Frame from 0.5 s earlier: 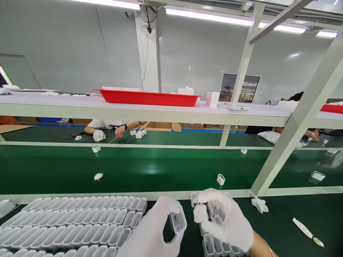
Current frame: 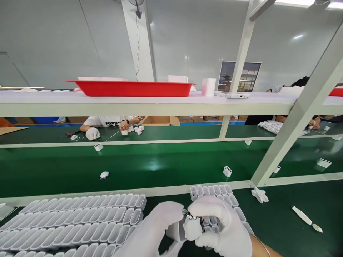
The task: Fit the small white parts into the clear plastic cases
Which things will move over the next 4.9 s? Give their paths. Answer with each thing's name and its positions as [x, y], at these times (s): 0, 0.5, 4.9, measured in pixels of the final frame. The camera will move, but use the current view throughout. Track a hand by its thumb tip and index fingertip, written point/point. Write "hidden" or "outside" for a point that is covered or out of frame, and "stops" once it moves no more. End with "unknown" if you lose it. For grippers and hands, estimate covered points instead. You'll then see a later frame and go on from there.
small white insert part: [192, 228] [182, 221] hidden

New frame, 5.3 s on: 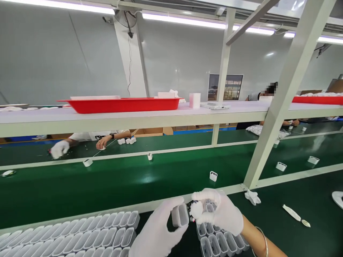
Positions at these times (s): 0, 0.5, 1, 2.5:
white plastic case: [180, 216] [179, 224] [183, 230] [172, 208]
small white insert part: [196, 210] [194, 220] [195, 226] [171, 207]
left hand: [181, 221]/[182, 202] [177, 228]/[184, 208] [175, 233]/[190, 213] [175, 211]/[167, 193]
right hand: [193, 223]/[190, 200] [190, 240]/[188, 218] [193, 240]/[197, 231] [185, 245]/[188, 192]

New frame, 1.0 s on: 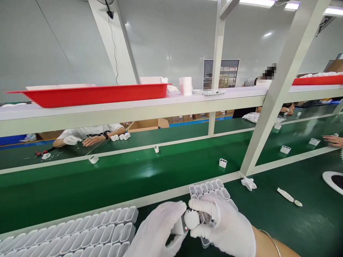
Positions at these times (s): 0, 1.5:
white plastic case: [179, 225] [168, 202]
small white insert part: [191, 219] [167, 201]
left hand: [172, 228]/[185, 207] [171, 205]/[163, 188]
right hand: [190, 233]/[193, 224] [182, 238]/[184, 185]

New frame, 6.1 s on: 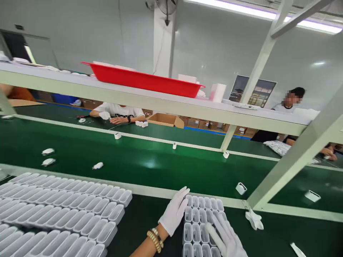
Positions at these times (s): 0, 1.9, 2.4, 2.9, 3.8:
white plastic case: [188, 201] [184, 195] [179, 190] [174, 185] [189, 217]
small white insert part: [98, 166] [98, 166] [118, 165] [143, 164] [224, 229]

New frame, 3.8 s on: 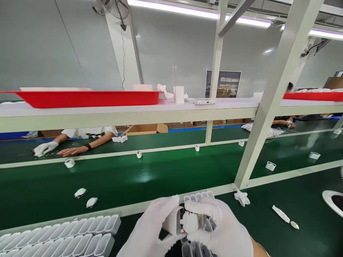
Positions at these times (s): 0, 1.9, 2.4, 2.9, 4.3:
white plastic case: [172, 221] [180, 205] [181, 190] [182, 180] [182, 180]
small white insert part: [190, 222] [180, 204] hidden hidden hidden
white plastic case: hidden hidden [183, 214] [162, 214] [161, 228]
small white insert part: [92, 202] [92, 202] [92, 202] [92, 202] [167, 228]
left hand: [170, 229]/[176, 199] [172, 210]/[177, 188] [179, 224]/[182, 218] [160, 217]/[160, 221] [149, 241]/[162, 203]
right hand: [185, 235]/[179, 217] [176, 211]/[174, 186] unknown

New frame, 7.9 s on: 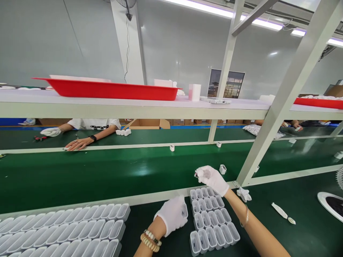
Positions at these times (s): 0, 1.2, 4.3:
white plastic case: [184, 210] [181, 221] [186, 179]
small white insert part: [199, 173] [192, 223] [186, 176]
left hand: [184, 223]/[185, 211] [175, 223]/[187, 206] [175, 196]/[175, 192]
right hand: [196, 169]/[197, 170] [200, 232]/[188, 210] unknown

